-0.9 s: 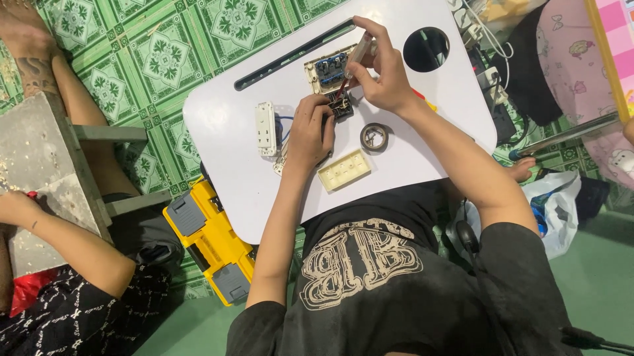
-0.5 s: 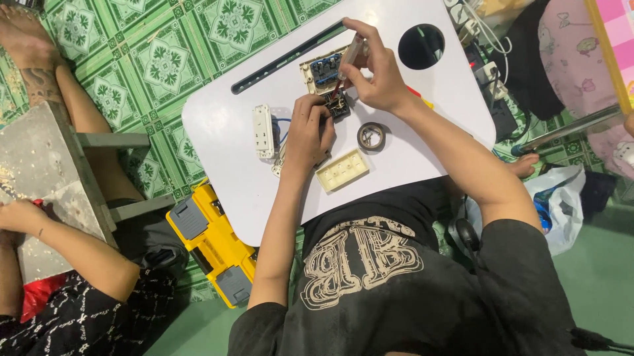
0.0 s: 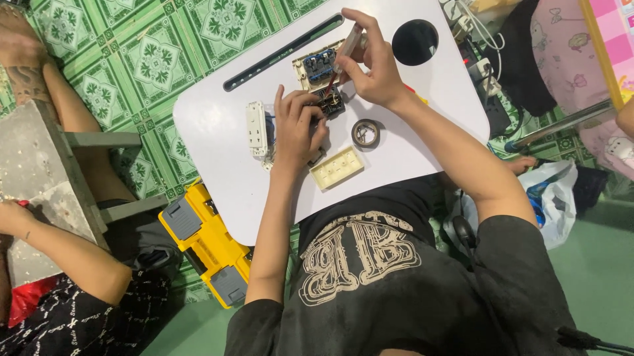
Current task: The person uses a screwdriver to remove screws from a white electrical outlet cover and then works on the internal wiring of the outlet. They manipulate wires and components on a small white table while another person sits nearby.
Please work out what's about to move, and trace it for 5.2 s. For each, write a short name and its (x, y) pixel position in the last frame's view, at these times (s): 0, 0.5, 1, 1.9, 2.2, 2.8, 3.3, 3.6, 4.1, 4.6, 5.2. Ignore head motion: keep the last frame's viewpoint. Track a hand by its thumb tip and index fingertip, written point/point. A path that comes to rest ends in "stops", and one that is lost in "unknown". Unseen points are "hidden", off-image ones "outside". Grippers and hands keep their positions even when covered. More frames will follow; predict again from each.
small clear-handled screwdriver with red shaft: (344, 53) (348, 52) (347, 56) (348, 57) (341, 86) (333, 131) (333, 133) (338, 128) (341, 106) stops
black outlet module with brass contacts: (324, 106) (319, 106) (319, 108) (320, 106) (319, 106) (320, 105) (319, 102) (319, 102) (313, 99) stops
left hand: (324, 116)/(319, 115) (352, 142)/(344, 137) (309, 121)/(306, 115) (315, 113)/(313, 107) (314, 111)/(315, 107) (315, 113)/(315, 107) (315, 109)/(314, 103) (322, 113)/(314, 101) (321, 106)/(307, 99) stops
right hand: (338, 57)/(343, 14) (344, 53)/(350, 13) (340, 61)/(348, 15) (340, 61)/(345, 22) (332, 90)/(328, 68) (337, 145)/(330, 150) (346, 171)/(341, 164) (345, 156)/(344, 153) (346, 112)/(341, 102) (344, 111)/(337, 104) (344, 109)/(335, 103)

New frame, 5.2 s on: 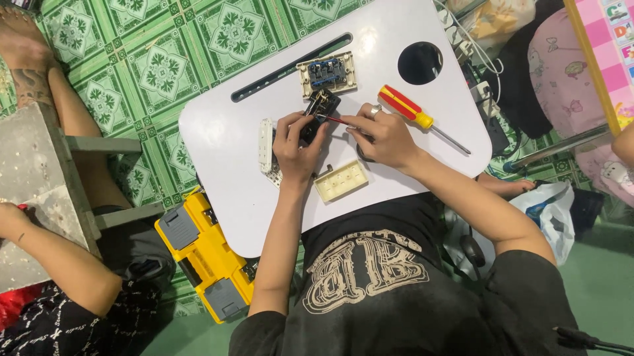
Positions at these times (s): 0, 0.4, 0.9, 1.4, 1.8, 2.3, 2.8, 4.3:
black outlet module with brass contacts: (317, 114) (317, 117) (303, 104) (305, 111) (311, 115) (306, 110) (310, 114) (303, 112)
left hand: (324, 122)/(310, 118) (324, 123)/(308, 114) (305, 111)/(296, 92) (309, 131)/(290, 104) (310, 130)/(299, 108) (300, 130)/(294, 106) (305, 129)/(296, 106) (306, 127)/(290, 109)
right hand: (350, 126)/(342, 120) (350, 125)/(340, 122) (350, 105)/(347, 94) (307, 131)/(308, 126) (307, 133)/(316, 127) (305, 131)/(307, 128) (307, 126)/(309, 129) (324, 114)/(321, 99)

